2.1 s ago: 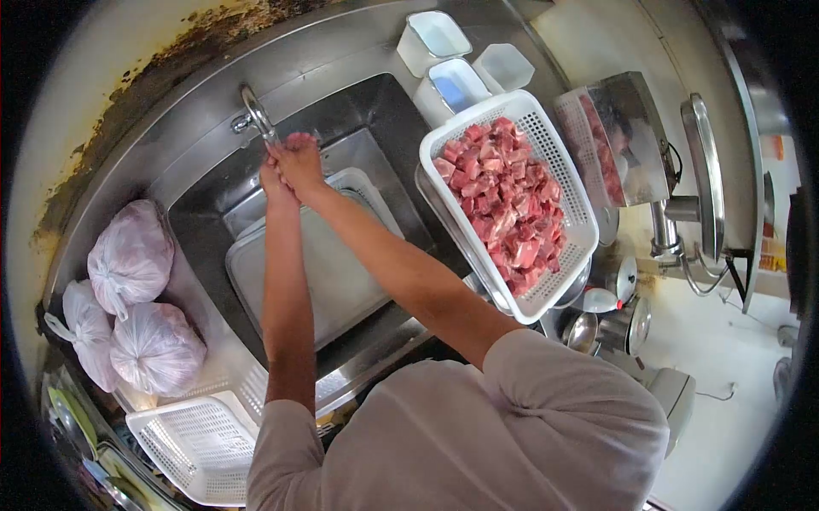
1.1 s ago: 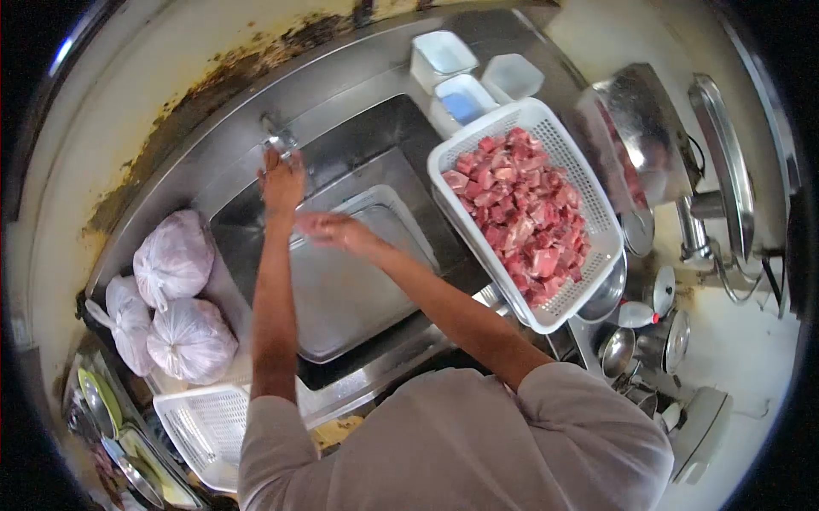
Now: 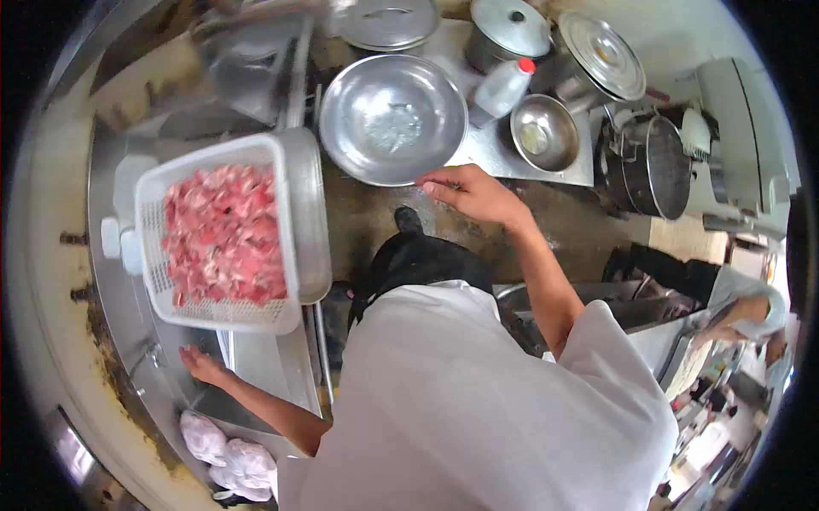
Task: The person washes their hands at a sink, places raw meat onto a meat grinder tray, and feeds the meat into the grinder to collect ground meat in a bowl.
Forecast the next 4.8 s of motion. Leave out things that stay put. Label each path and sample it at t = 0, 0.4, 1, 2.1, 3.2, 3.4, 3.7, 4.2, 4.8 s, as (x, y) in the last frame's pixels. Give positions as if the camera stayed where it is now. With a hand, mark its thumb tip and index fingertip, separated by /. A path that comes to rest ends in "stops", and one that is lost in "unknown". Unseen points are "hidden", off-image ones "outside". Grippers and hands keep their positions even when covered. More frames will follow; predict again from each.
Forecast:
left hand: (190, 346)/(183, 346) (194, 302)/(181, 302) (200, 293)/(193, 288) (228, 266)/(199, 275) (234, 262)/(209, 255) (233, 266)/(209, 258) (186, 248)/(164, 246) outside (287, 21)/(317, 12)
right hand: (429, 189)/(424, 184) (499, 207)/(493, 220) (494, 223)/(485, 222) (279, 234)/(241, 195) (258, 252)/(224, 206) (250, 231)/(223, 207) (259, 158)/(246, 147) outside outside

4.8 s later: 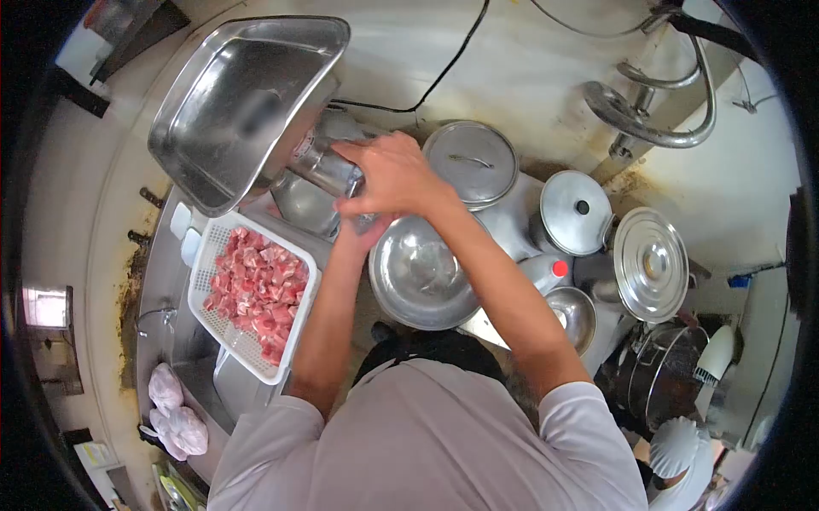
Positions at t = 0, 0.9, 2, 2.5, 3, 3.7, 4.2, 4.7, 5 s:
handful of raw meat chunks: hidden hidden hidden (272, 318) (270, 318) (254, 316) (185, 309) (97, 274) (75, 217)
left hand: (348, 185)/(379, 178) (228, 350)/(228, 343) (232, 379)/(231, 373) (274, 330)/(261, 325) (273, 325)/(262, 315) (253, 318)/(253, 311) (184, 311)/(179, 293) (70, 273)/(80, 248) (39, 187)/(61, 156)
right hand: (349, 207)/(346, 155) (402, 164)/(398, 164) (405, 166)/(405, 162) (289, 321)/(279, 281) (291, 330)/(270, 280) (262, 330)/(244, 286) (193, 327)/(173, 276) (87, 300)/(79, 245) unknown

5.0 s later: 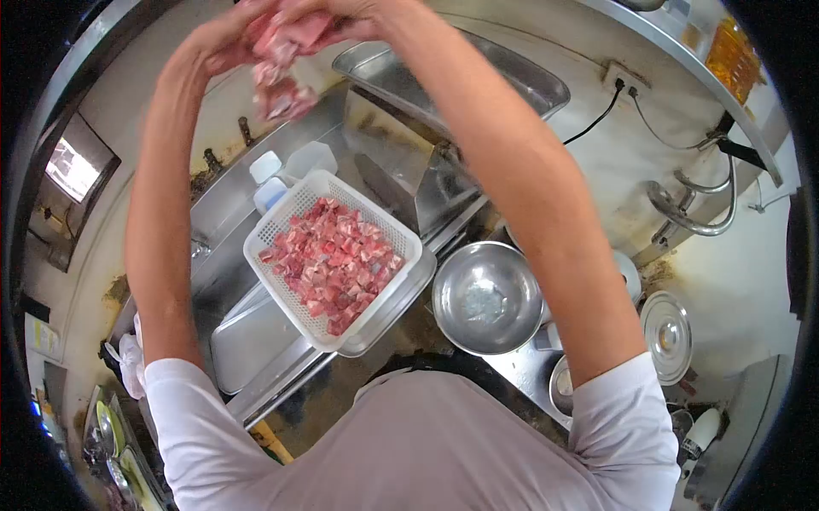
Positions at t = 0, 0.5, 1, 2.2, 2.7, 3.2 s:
handful of raw meat chunks: (284, 51) (439, 66) (480, 75) (486, 82) (488, 97) (489, 112)
left hand: outside (419, 36)/(412, 20) (468, 87)/(474, 80) (482, 107)/(501, 96) unknown
right hand: (279, 13)/outside (489, 56)/(481, 42) (501, 95)/(503, 80) (506, 69)/(515, 64) unknown

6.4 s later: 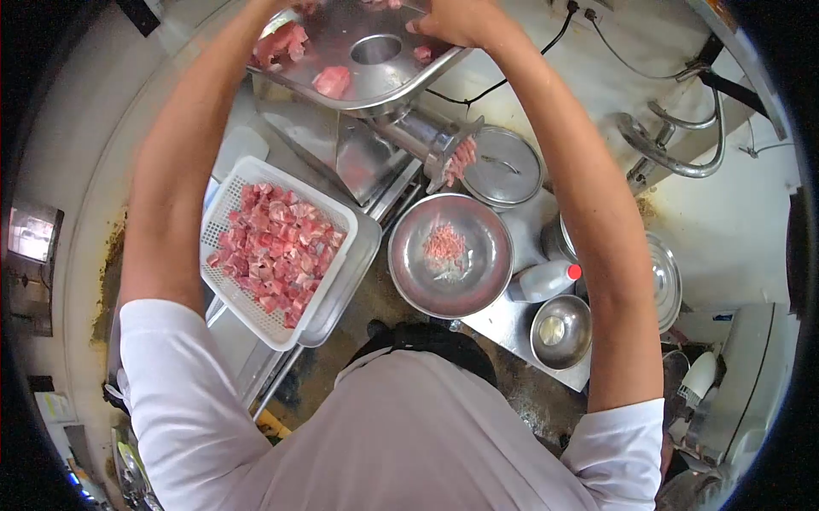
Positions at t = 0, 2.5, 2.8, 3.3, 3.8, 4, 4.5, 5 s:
handful of raw meat chunks: hidden hidden (350, 62) (376, 44) (370, 34) (381, 33) hidden hidden

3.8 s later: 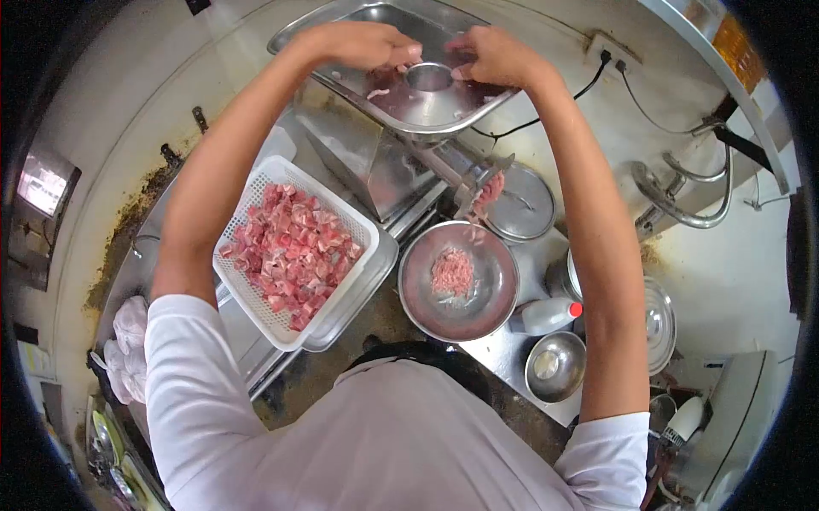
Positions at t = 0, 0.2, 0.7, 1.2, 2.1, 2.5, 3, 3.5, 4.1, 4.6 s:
handful of raw meat chunks: hidden hidden hidden (281, 249) (266, 237) (179, 168) (351, 40) (385, 33) (416, 40) (399, 34)
left hand: (417, 55)/(413, 59) (430, 82)/(433, 62) (295, 86)/(295, 71) (269, 267)/(259, 257) (266, 235)/(268, 226) (161, 157)/(172, 140) (327, 8)/(341, 5) (420, 81)/(443, 77) (428, 92)/(456, 81) (400, 77)/(425, 57)
right hand: (462, 71)/(448, 49) (457, 68)/(445, 51) (452, 38)/(463, 26) (302, 241)/(302, 202) (278, 251)/(264, 209) (188, 180)/(182, 120) (370, 23)/outside (477, 60)/(473, 45) (473, 59)/(467, 52) (473, 58)/(463, 49)

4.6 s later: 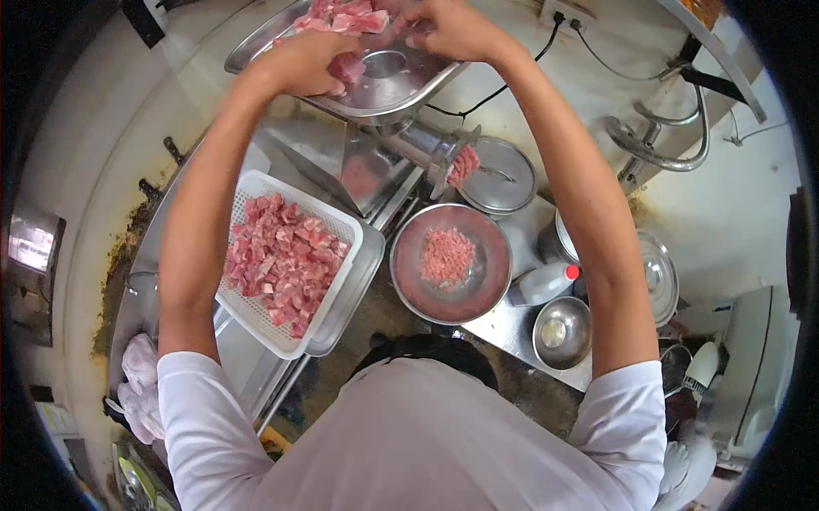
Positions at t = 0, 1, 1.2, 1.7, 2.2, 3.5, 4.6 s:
handful of raw meat chunks: (343, 28) (331, 36) (342, 26) (359, 20) (347, 36) (387, 62) hidden
left hand: (350, 69)/(372, 45) (379, 67)/(384, 29) (360, 74)/(374, 45) (363, 18)/(373, 5) (359, 55)/(379, 45) (393, 63)/(387, 53) unknown
right hand: (418, 37)/(408, 31) (410, 50)/(393, 26) (412, 54)/(396, 32) (415, 52)/(403, 27) (406, 53)/(399, 37) (406, 45)/(404, 40) unknown

